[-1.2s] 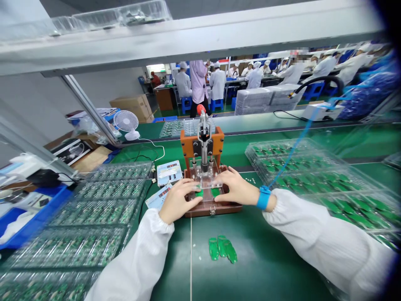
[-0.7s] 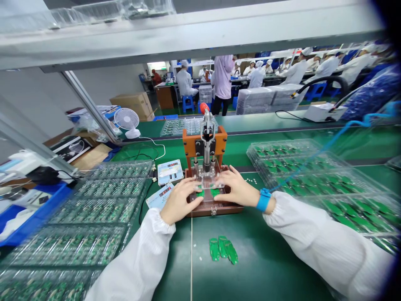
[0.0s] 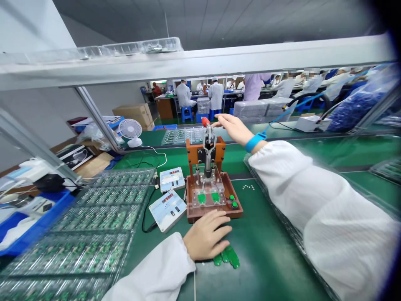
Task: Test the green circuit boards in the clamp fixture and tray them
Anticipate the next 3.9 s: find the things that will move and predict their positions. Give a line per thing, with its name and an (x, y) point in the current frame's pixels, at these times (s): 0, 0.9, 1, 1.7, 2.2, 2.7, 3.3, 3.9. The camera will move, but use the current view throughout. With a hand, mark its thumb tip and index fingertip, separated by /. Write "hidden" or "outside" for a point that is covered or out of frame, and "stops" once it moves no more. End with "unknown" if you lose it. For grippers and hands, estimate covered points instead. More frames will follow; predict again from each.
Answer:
red-handled clamp lever: (206, 122) (211, 163) stops
left hand: (229, 242)/(231, 231) (228, 238)/(230, 231) (229, 238)/(230, 231) (229, 239)/(230, 234) (183, 194)/(183, 185) (180, 212)/(177, 184) (173, 215)/(172, 184) (173, 217)/(173, 185)
right hand: (215, 116)/(214, 120) (216, 181)/(207, 170) (214, 183)/(208, 171) (211, 184)/(207, 167) (209, 185)/(206, 171) stops

